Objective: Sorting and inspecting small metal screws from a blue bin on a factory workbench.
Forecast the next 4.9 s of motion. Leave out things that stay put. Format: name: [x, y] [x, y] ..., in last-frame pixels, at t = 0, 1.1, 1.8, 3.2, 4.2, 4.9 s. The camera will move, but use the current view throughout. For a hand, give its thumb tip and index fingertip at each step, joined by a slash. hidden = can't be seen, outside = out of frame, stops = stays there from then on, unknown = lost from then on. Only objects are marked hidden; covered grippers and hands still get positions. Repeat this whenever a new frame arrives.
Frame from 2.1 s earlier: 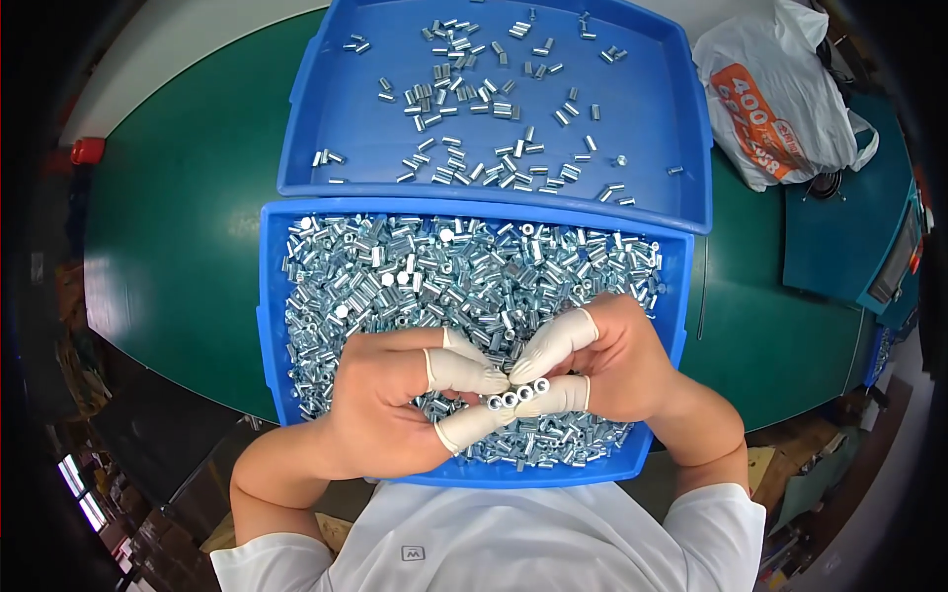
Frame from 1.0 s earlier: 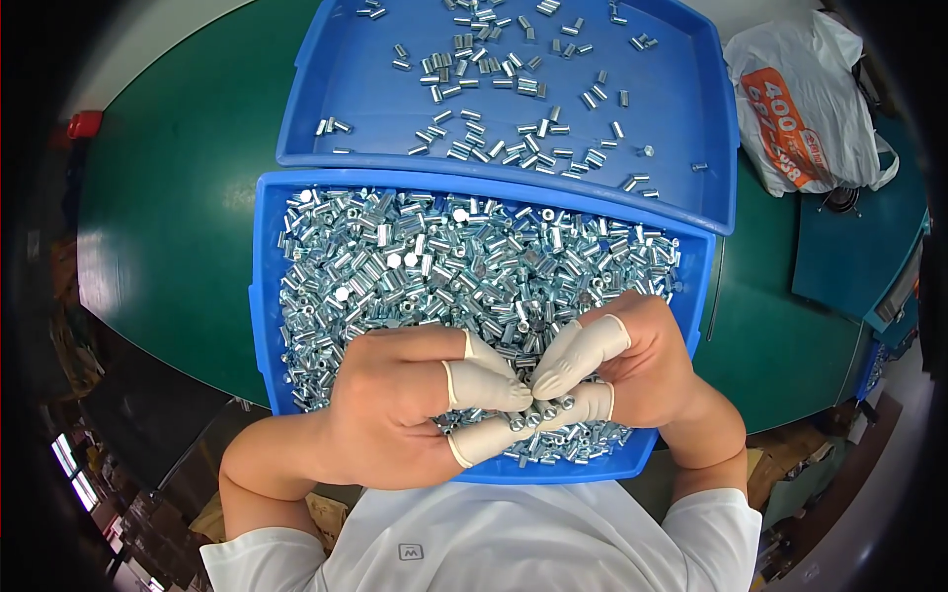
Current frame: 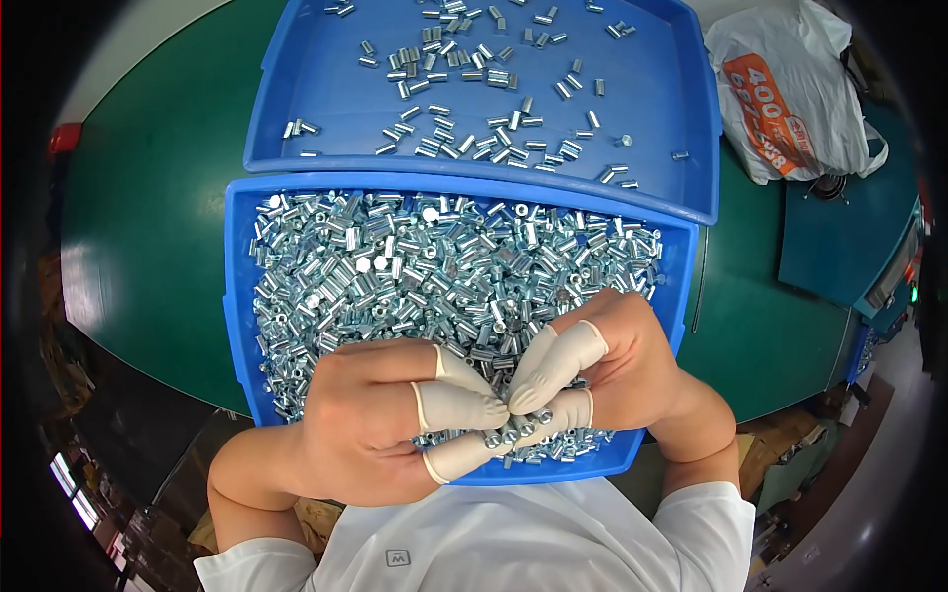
bunch of small silver threaded sleeves: [518, 429] [563, 385] [582, 339] [503, 374] [501, 370] [518, 287]
left hand: [493, 432]/[499, 410] [540, 414]/[522, 389] [560, 404]/[523, 367] [482, 404]/[483, 371] [481, 402]/[478, 369] [484, 315]/[481, 281]
right hand: [531, 432]/[529, 402] [556, 400]/[574, 363] [581, 329]/[592, 301] [517, 393]/[511, 361] unknown

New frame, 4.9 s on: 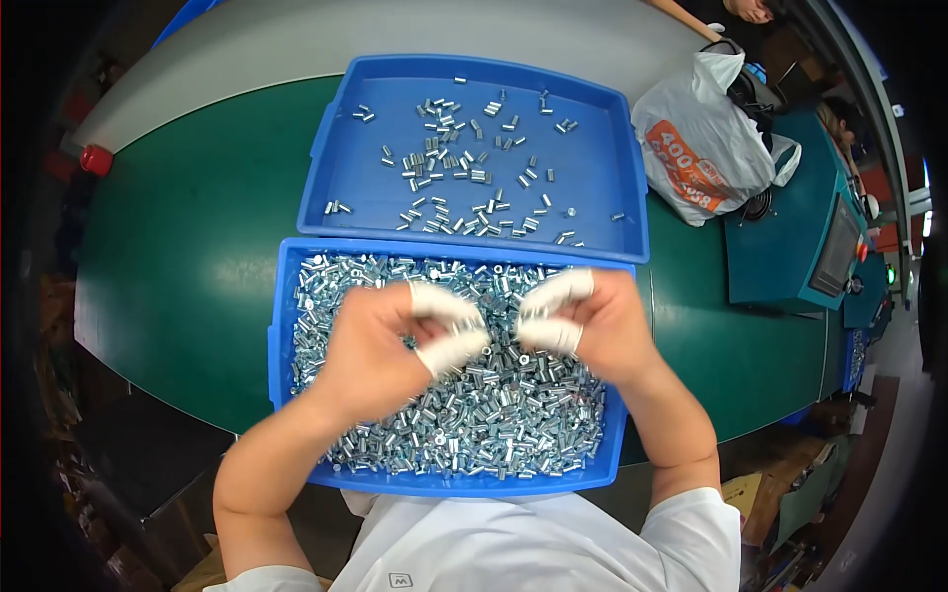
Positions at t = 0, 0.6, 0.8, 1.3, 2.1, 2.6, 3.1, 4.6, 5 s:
left hand: [472, 342]/[469, 317] [386, 271]/[390, 247] [388, 319]/[397, 294] [357, 329]/[367, 300] [347, 332]/[368, 316] [359, 333]/[367, 325] [389, 335]/[413, 328] [387, 345]/[400, 327] [412, 343]/[413, 330]
right hand: [525, 328]/[525, 306] [545, 286]/[543, 263] [506, 326]/[498, 301] [469, 331]/[469, 315] [490, 328]/[477, 317] [494, 326]/[485, 316] [526, 317]/[519, 304] [497, 346]/[491, 334] [493, 356]/[483, 347]

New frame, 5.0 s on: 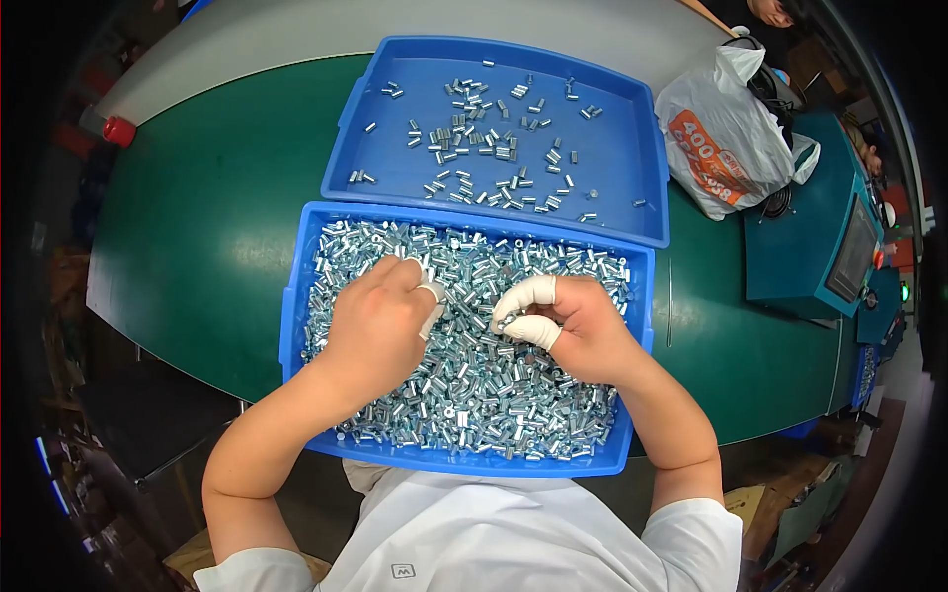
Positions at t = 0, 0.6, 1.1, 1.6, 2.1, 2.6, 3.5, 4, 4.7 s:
bunch of small silver threaded sleeves: [504, 321] [508, 303] [509, 309] [502, 323] [506, 333] [503, 335] [514, 345] [512, 361] [519, 386]
left hand: [428, 310]/[430, 297] [478, 316]/[485, 300] [493, 328]/[500, 297] [489, 341]/[494, 311] [495, 351]/[497, 311] [492, 351]/[494, 320] [498, 361]/[497, 338] [497, 374]/[501, 346] [501, 396]/[498, 369]
right hand: [509, 326]/[500, 316] [523, 307]/[506, 293] [518, 317]/[504, 304] [513, 333]/[504, 312] [516, 340]/[506, 321] [518, 341]/[513, 324] [515, 353]/[517, 339] [520, 377]/[519, 349] [526, 396]/[527, 373]

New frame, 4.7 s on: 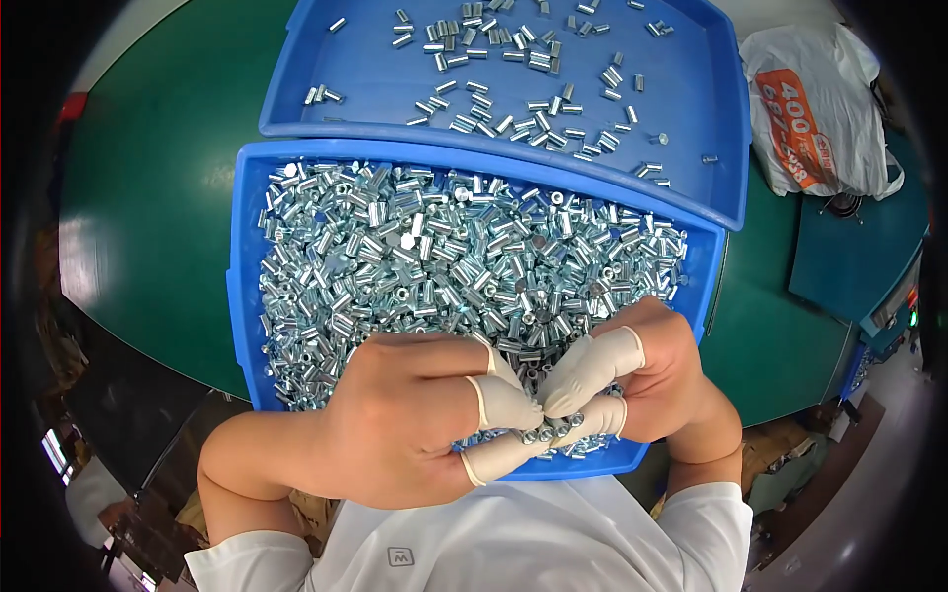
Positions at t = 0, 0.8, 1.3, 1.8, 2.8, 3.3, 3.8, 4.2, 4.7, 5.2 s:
bunch of small silver threaded sleeves: [552, 429] [550, 433] [550, 432] [551, 431] [547, 393] [545, 384] [549, 378] [550, 365] [540, 57] hidden
left hand: [526, 434]/[528, 411] [517, 435]/[524, 414] [525, 442]/[529, 418] [526, 438]/[528, 414] [520, 413]/[519, 384] [514, 410]/[516, 377] [524, 401]/[524, 369] [536, 383]/[535, 354] [505, 95]/[509, 73] [408, 241]/[424, 196]
right hand: [560, 442]/[563, 408] [557, 448]/[563, 415] [558, 446]/[561, 412] [558, 445]/[560, 412] [554, 420]/[549, 377] [554, 405]/[549, 374] [558, 403]/[549, 368] [564, 377]/[556, 347] [573, 101]/[573, 81] [559, 259]/[554, 222]

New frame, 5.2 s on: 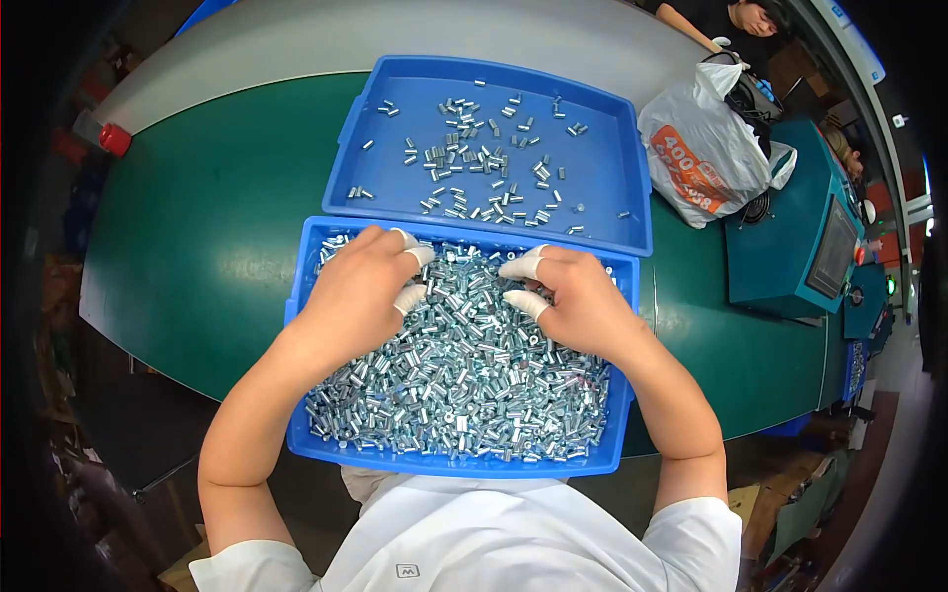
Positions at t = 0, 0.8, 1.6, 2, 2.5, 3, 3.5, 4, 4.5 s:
left hand: [416, 286]/[426, 256] [416, 306]/[422, 291] [392, 324]/[419, 311] [398, 323]/[407, 317] [384, 322]/[409, 312] [393, 313]/[416, 306] [398, 309]/[416, 305] [399, 310]/[417, 305] [493, 320]/[507, 290]
right hand: [514, 294]/[507, 270] [488, 301]/[477, 283] [482, 303]/[474, 293] [479, 300]/[469, 288] [484, 300]/[471, 290] [526, 330]/[516, 318] [510, 331]/[504, 317] [503, 335]/[500, 319] [518, 310]/[512, 301]

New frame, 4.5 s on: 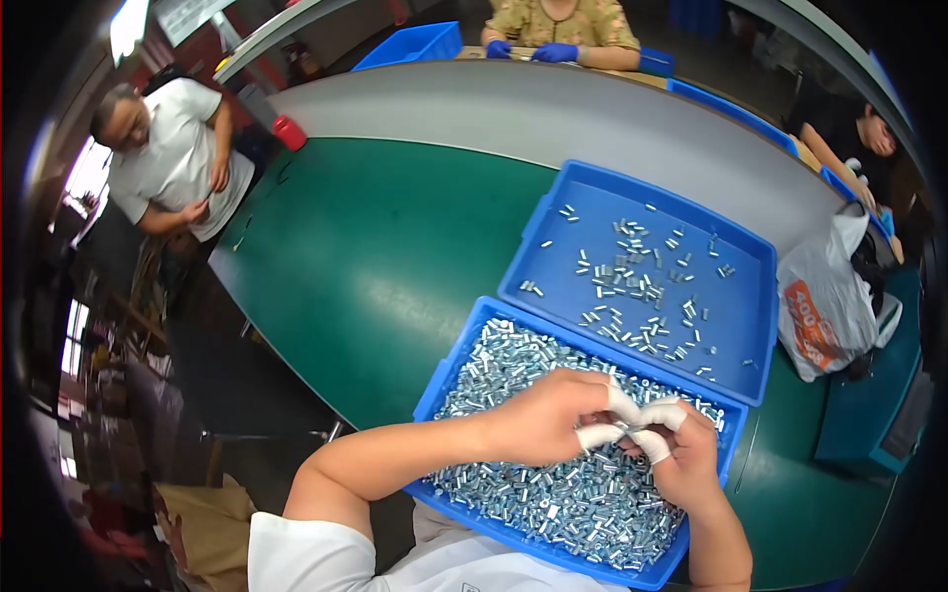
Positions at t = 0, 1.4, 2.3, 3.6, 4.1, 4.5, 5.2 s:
bunch of small silver threaded sleeves: [630, 428] [611, 452] [617, 448] [609, 444] [606, 450] stops
left hand: [617, 434]/[636, 412] [583, 465]/[608, 437] [600, 458]/[618, 433] [603, 448]/[611, 428] [597, 454]/[603, 439] stops
right hand: [638, 429]/[636, 420] [615, 453]/[622, 431] [617, 455]/[628, 431] [616, 451]/[622, 433] [613, 453]/[616, 441] stops

